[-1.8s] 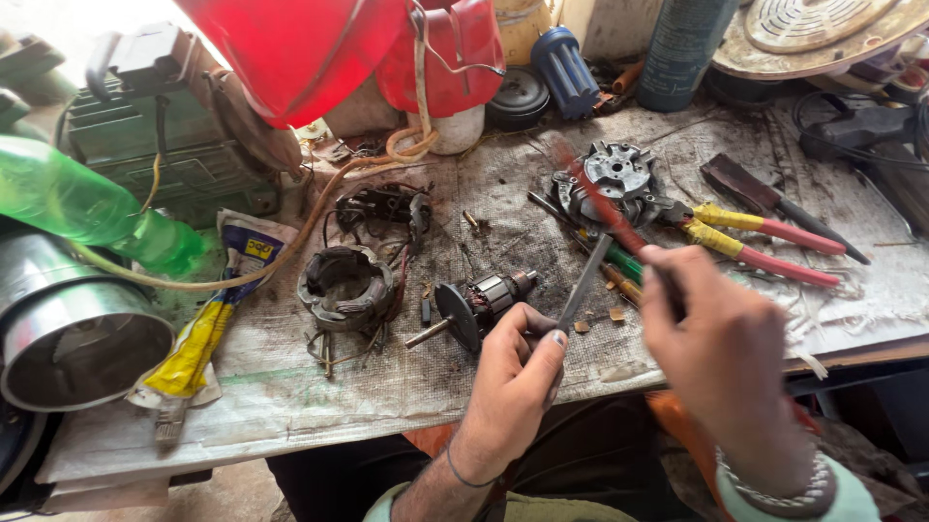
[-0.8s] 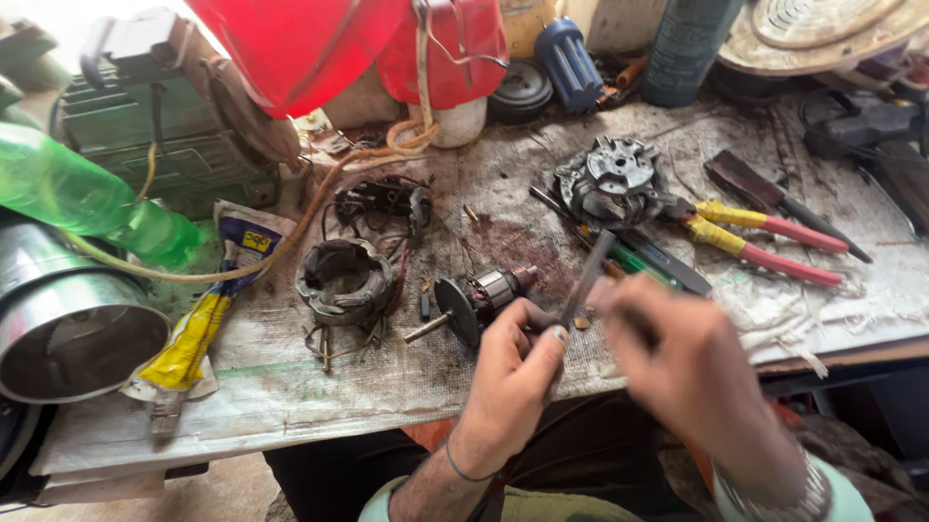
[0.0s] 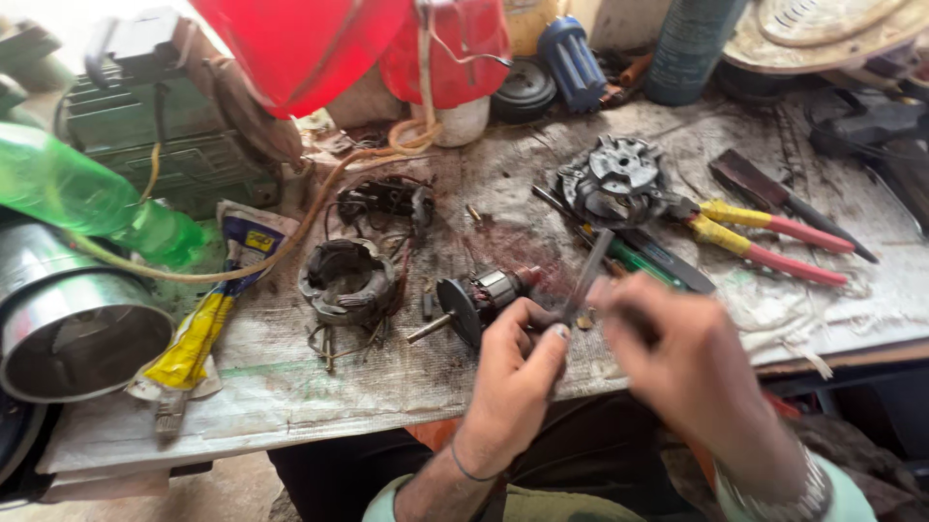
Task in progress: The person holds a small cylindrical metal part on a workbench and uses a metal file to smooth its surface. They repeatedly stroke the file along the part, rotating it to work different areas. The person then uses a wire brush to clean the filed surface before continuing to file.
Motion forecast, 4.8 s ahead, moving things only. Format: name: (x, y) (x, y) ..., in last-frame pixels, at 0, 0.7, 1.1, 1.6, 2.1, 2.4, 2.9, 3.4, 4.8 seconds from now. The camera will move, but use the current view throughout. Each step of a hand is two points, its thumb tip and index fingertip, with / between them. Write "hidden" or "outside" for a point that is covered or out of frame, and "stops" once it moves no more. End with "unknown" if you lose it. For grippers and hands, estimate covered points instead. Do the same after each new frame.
red hacksaw blade: (537, 264) (601, 231) (583, 238) (537, 285) (524, 294) (548, 252) (543, 284) (597, 244) (636, 217)
grey metal file: (585, 278) (589, 279) (586, 277) (589, 274) (592, 274) (585, 274) (592, 276) (587, 278) (614, 278)
right hand: (612, 317)/(610, 300) (649, 278)/(648, 289) (623, 295)/(626, 281) (611, 332)/(606, 311) (600, 331)/(596, 307) (619, 304)/(618, 285) (619, 324)/(611, 299) (645, 281)/(647, 291) (703, 292)/(720, 274)

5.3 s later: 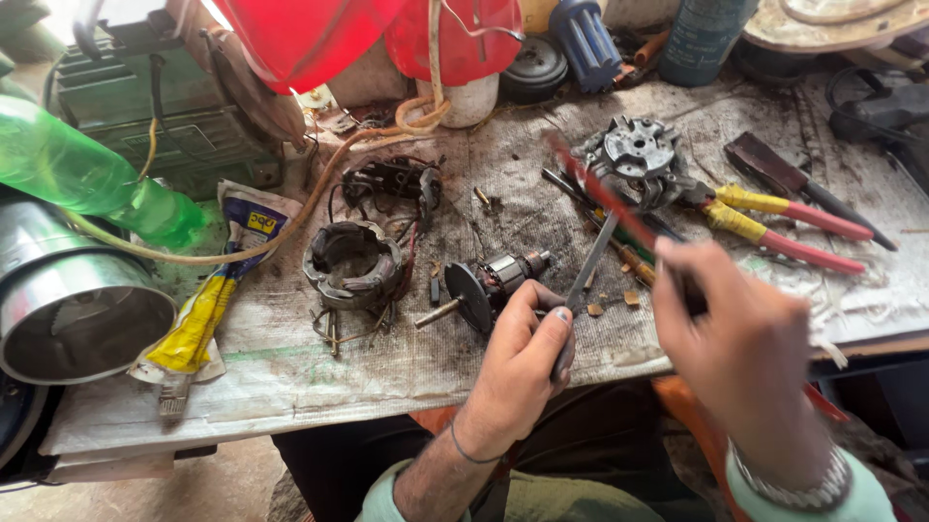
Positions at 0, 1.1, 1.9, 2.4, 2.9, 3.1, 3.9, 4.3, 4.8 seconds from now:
red hacksaw blade: (613, 202) (538, 271) (542, 252) (552, 238) (550, 243) (530, 266) (531, 275) (567, 212) (547, 220)
right hand: (655, 267)/(664, 247) (596, 313)/(590, 288) (604, 304)/(602, 284) (606, 291)/(610, 285) (611, 294)/(617, 286) (600, 285)/(604, 272) (599, 319)/(599, 296) (616, 279)/(620, 260) (599, 289)/(602, 271)

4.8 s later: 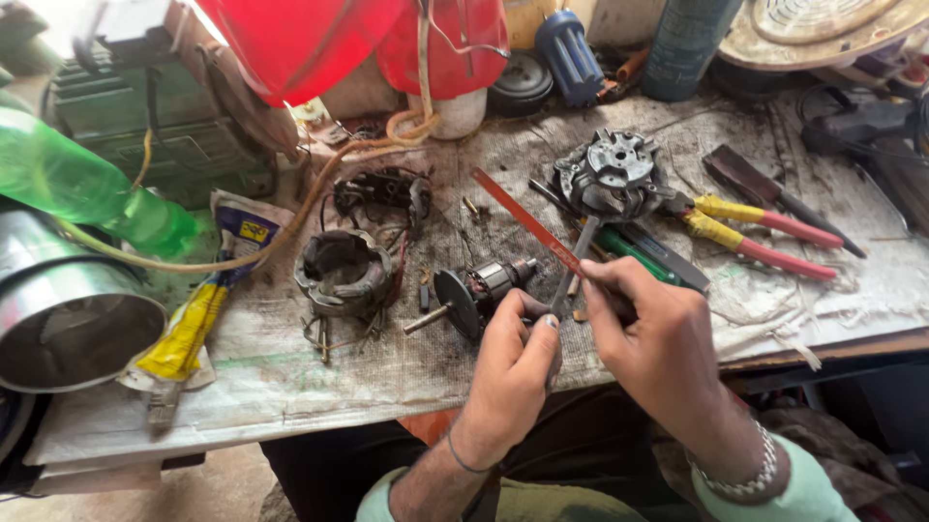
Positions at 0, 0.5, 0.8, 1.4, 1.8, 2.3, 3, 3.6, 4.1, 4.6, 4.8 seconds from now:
red hacksaw blade: (536, 229) (573, 211) (591, 213) (527, 273) (599, 203) (573, 248) (580, 201) (574, 227) (596, 190) (576, 204) (534, 246)
right hand: (586, 296)/(589, 279) (611, 277)/(621, 261) (625, 271)/(635, 270) (607, 301)/(605, 279) (646, 272)/(654, 255) (620, 287)/(620, 273) (607, 282)/(612, 265) (614, 281)/(615, 279) (628, 262)/(632, 246) (616, 279)/(623, 264) (596, 296)/(595, 283)

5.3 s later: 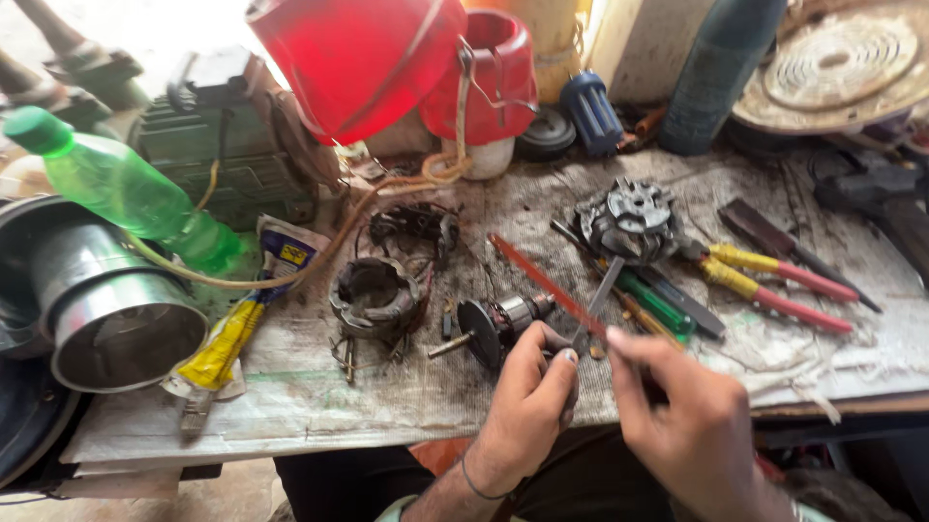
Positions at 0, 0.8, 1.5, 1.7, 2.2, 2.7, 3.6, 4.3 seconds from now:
red hacksaw blade: (556, 291) (567, 279) (595, 248) (642, 225) (552, 285) (623, 241) (575, 284) (618, 233)
right hand: (616, 336)/(620, 314) (623, 323)/(614, 310) (647, 312)/(647, 295) (679, 297)/(688, 281) (612, 338)/(605, 316) (661, 312)/(668, 291) (629, 320)/(633, 307) (651, 295)/(658, 277)

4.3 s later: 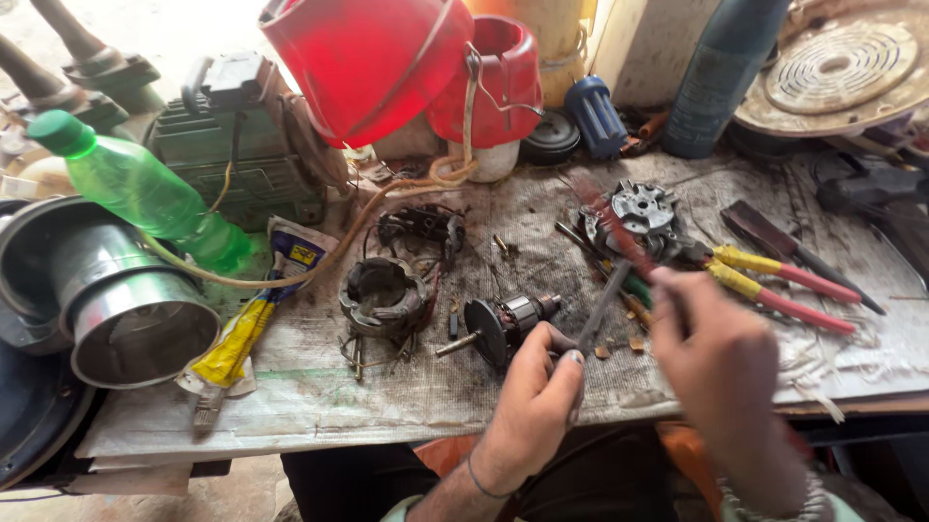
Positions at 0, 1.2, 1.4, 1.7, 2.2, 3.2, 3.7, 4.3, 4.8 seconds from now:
red hacksaw blade: (621, 235) (533, 286) (511, 302) (519, 286) (529, 276) (584, 241) (518, 293) (528, 296) (551, 270)
right hand: (655, 296)/(661, 278) (641, 375)/(605, 305) (623, 372)/(593, 319) (615, 359)/(581, 305) (614, 358)/(588, 303) (640, 336)/(626, 274) (611, 367)/(585, 311) (632, 374)/(605, 315) (642, 359)/(620, 300)

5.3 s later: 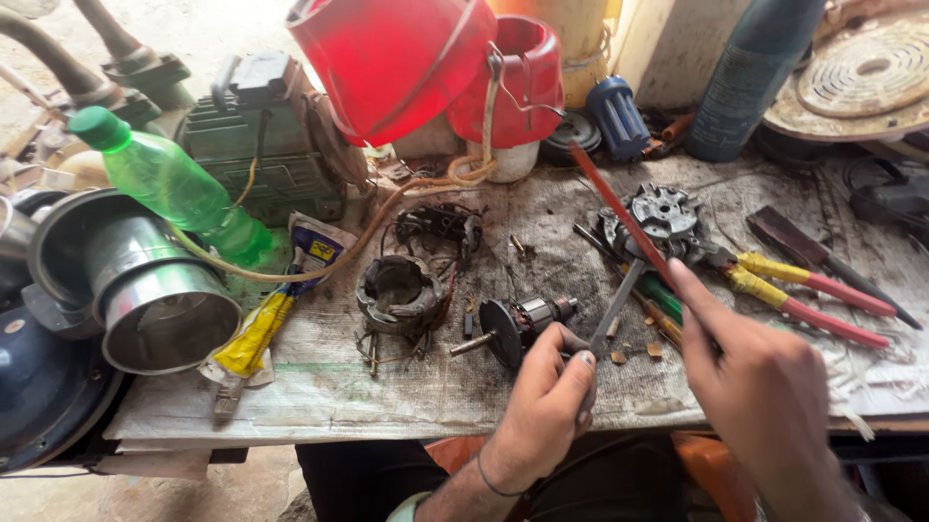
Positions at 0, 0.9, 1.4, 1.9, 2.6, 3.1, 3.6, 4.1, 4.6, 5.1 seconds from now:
red hacksaw blade: (629, 220) (653, 195) (526, 290) (598, 245) (553, 274) (539, 284) (612, 224) (598, 251) (619, 231) (610, 244)
right hand: (685, 320)/(676, 262) (704, 306)/(705, 246) (626, 375)/(600, 312) (655, 336)/(650, 281) (639, 362)/(624, 301) (628, 370)/(605, 303) (664, 327)/(659, 268) (650, 348)/(641, 290) (675, 329)/(670, 270) (668, 343)/(652, 274)

